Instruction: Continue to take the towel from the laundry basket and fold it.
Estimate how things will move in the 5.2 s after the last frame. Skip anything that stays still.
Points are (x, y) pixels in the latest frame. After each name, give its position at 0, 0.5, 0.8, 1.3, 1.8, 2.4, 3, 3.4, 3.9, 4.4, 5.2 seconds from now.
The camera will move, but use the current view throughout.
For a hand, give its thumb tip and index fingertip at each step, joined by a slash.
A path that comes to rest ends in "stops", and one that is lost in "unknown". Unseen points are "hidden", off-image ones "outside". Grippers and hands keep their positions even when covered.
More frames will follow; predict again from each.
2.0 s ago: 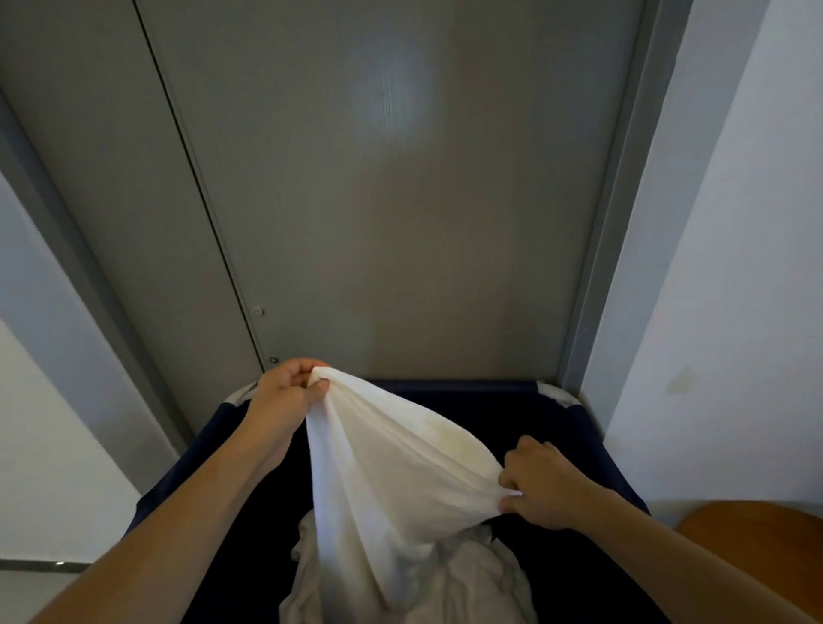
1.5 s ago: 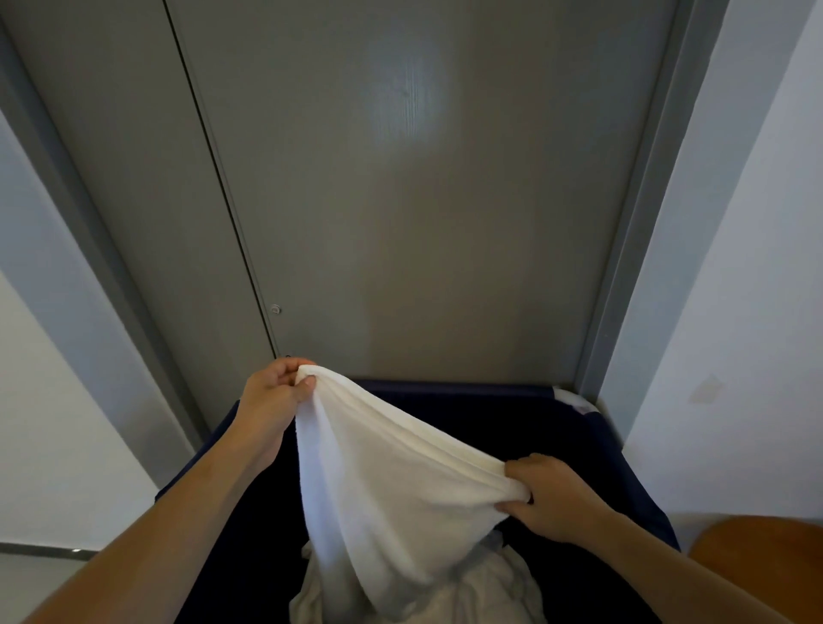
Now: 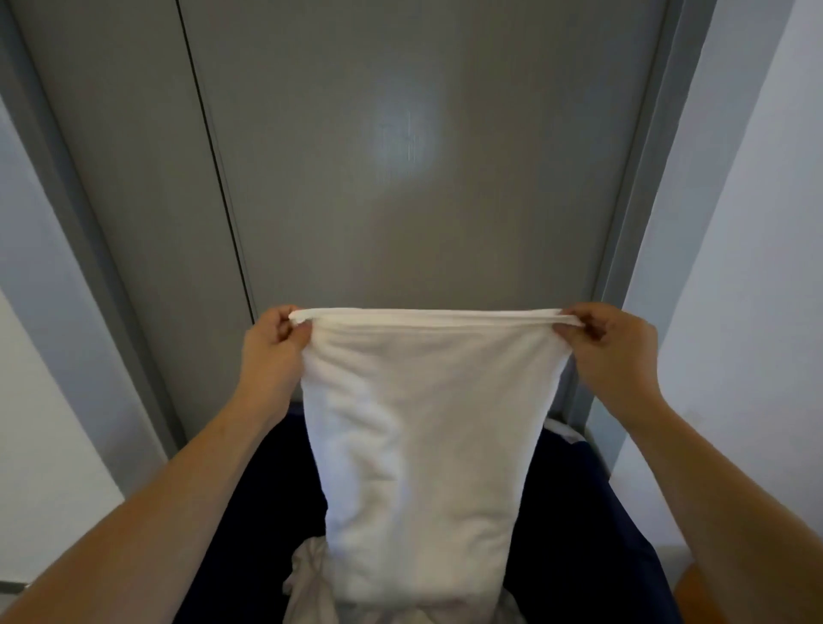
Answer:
white towel: (424, 457) (433, 483) (431, 463) (477, 430) (640, 497) outside outside outside outside outside outside
left hand: (304, 326)/(307, 322) (315, 352)/(316, 349) (313, 292)/(311, 288) (335, 256)/(336, 254) outside unknown
right hand: (563, 324)/(560, 318) (535, 365)/(529, 360) (563, 310)/(558, 304) (632, 252)/(622, 247) outside unknown

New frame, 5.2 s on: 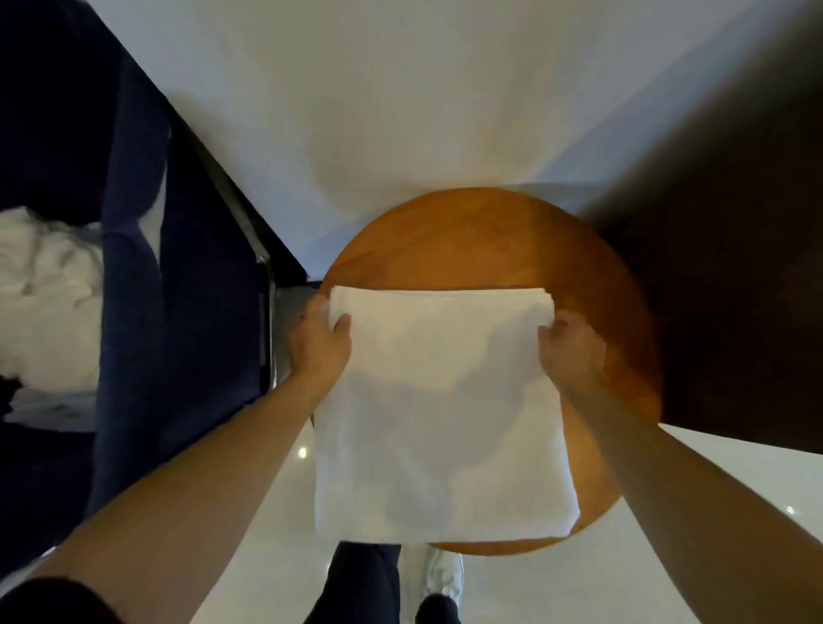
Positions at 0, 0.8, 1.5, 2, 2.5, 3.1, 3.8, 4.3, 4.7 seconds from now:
white towel: (444, 414) (455, 330) (468, 295) stops
white towel: hidden hidden hidden hidden hidden hidden hidden (103, 368) (144, 378)
left hand: (346, 317)/(331, 304) (421, 343)/(402, 303) (434, 311)/(417, 273) (406, 450)/(382, 398) outside/(43, 565) outside outside outside outside/(4, 437)
right hand: (542, 323)/(555, 318) (482, 343)/(507, 309) (496, 313)/(521, 279) (513, 457)/(530, 392) (221, 622)/(258, 521) outside (17, 421)/(51, 404) (81, 412)/(80, 420) (127, 400)/(130, 410)

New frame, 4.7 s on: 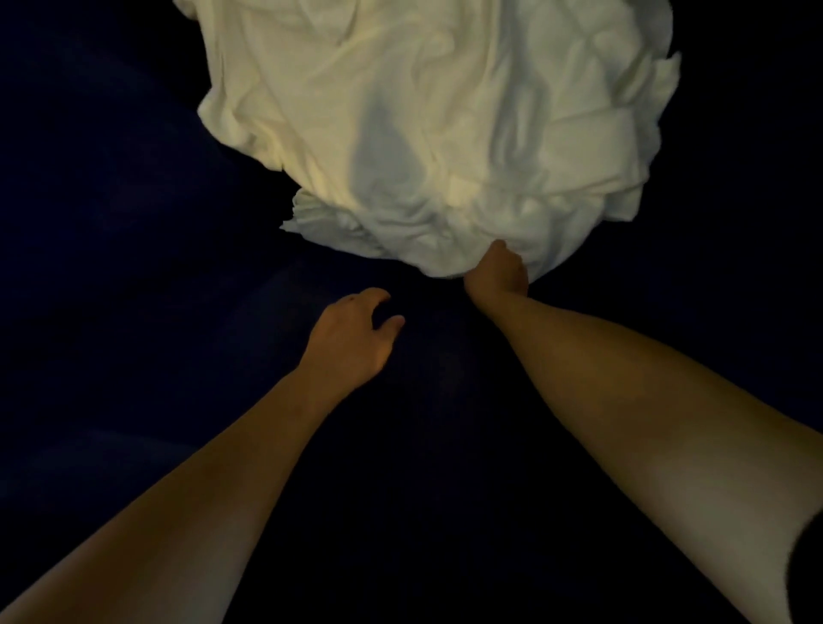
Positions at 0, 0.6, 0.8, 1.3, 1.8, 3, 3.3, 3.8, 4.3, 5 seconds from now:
white towel: (502, 219) (625, 231) hidden hidden hidden hidden hidden hidden hidden hidden
left hand: (399, 314)/(386, 293) (541, 389)/(511, 188) unknown
right hand: (482, 249)/(477, 261) (660, 264)/(594, 256) unknown

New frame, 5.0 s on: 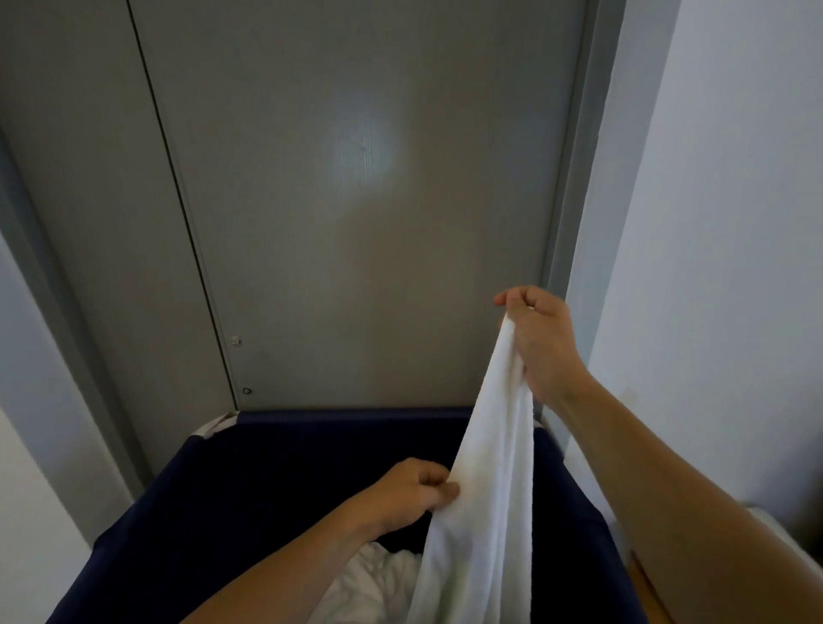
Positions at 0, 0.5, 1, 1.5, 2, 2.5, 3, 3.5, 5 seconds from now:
white towel: (486, 495) (446, 517) (444, 495) (436, 518) (458, 501) (443, 522) (446, 509) (434, 516) (421, 502)
left hand: (459, 485)/(453, 502) (439, 384)/(442, 405) (395, 443)/(384, 477) (423, 375)/(421, 402) (401, 435)/(403, 463) (423, 373)/(431, 395) (403, 429)/(400, 448) (396, 387)/(408, 397) (392, 401)/(386, 424)
right hand: (515, 293)/(493, 300) (429, 411)/(433, 409) (481, 307)/(503, 331) (418, 392)/(413, 392) (489, 298)/(520, 324) (420, 386)/(418, 404) (457, 333)/(487, 362) (427, 359)/(421, 357) (450, 332)/(459, 362)

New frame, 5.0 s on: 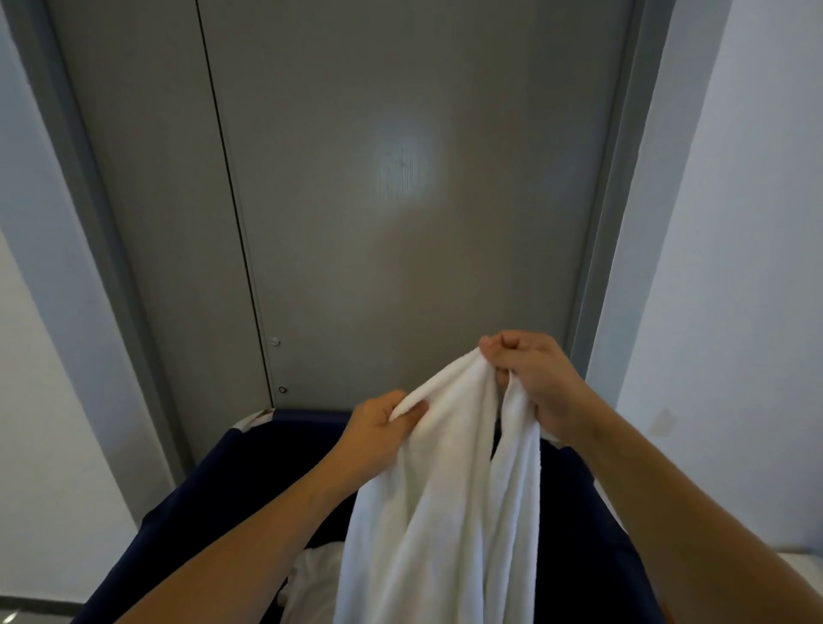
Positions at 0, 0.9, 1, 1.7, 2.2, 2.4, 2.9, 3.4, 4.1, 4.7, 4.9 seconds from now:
white towel: (444, 502) (456, 495) (457, 494) (431, 505) (395, 510) (392, 518) (441, 491) (434, 520) outside outside outside
left hand: (420, 404)/(413, 425) (415, 413)/(403, 402) (421, 430)/(403, 419) (389, 390)/(387, 391) (387, 389)/(380, 389) (397, 398)/(372, 397) (380, 410)/(348, 411) (414, 433)/(393, 426) (417, 539)/(414, 526) outside outside
right hand: (478, 339)/(486, 369) (509, 339)/(510, 348) (518, 336)/(517, 345) (438, 387)/(439, 367) (399, 396)/(404, 387) (399, 389)/(398, 393) (472, 375)/(472, 378) (440, 417)/(451, 425) (451, 565)/(428, 547) outside outside

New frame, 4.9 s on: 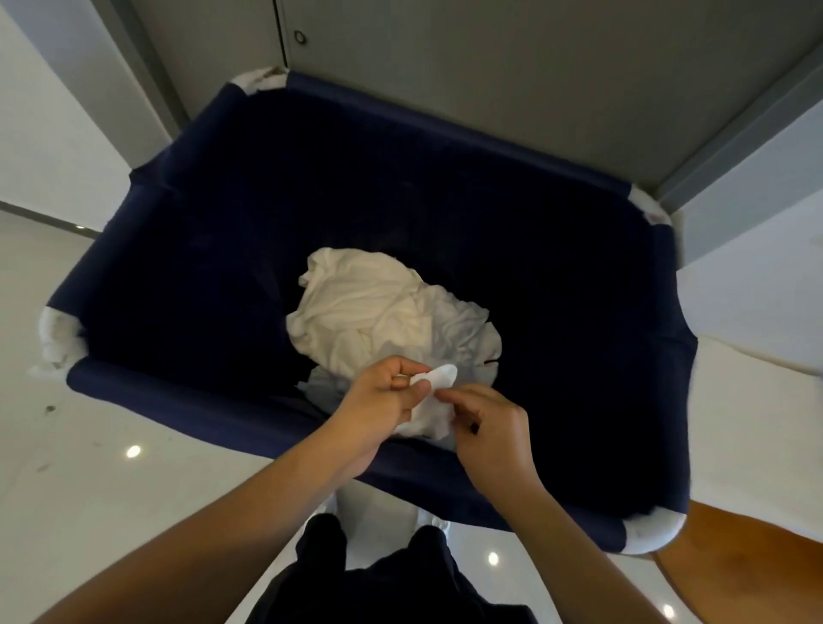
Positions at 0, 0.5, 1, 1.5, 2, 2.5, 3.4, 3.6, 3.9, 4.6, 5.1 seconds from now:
white towel: (428, 405) (412, 408) (394, 406) (387, 408) (393, 374) (440, 336) (471, 346) (464, 315) (564, 171) (647, 9) (584, 81)
left hand: (427, 382)/(431, 381) (400, 390)/(409, 383) (391, 389)/(400, 383) (382, 394)/(394, 384) (398, 307)/(423, 308) (425, 165)/(464, 158) (449, 164)/(500, 151) (420, 104)/(457, 92) outside unknown
right hand: (462, 418)/(438, 392) (437, 420)/(422, 396) (400, 404)/(401, 402) (394, 409)/(401, 404) (392, 348)/(401, 342) (448, 255)/(448, 260) (471, 256)/(491, 290) (505, 225)/(502, 253) outside unknown

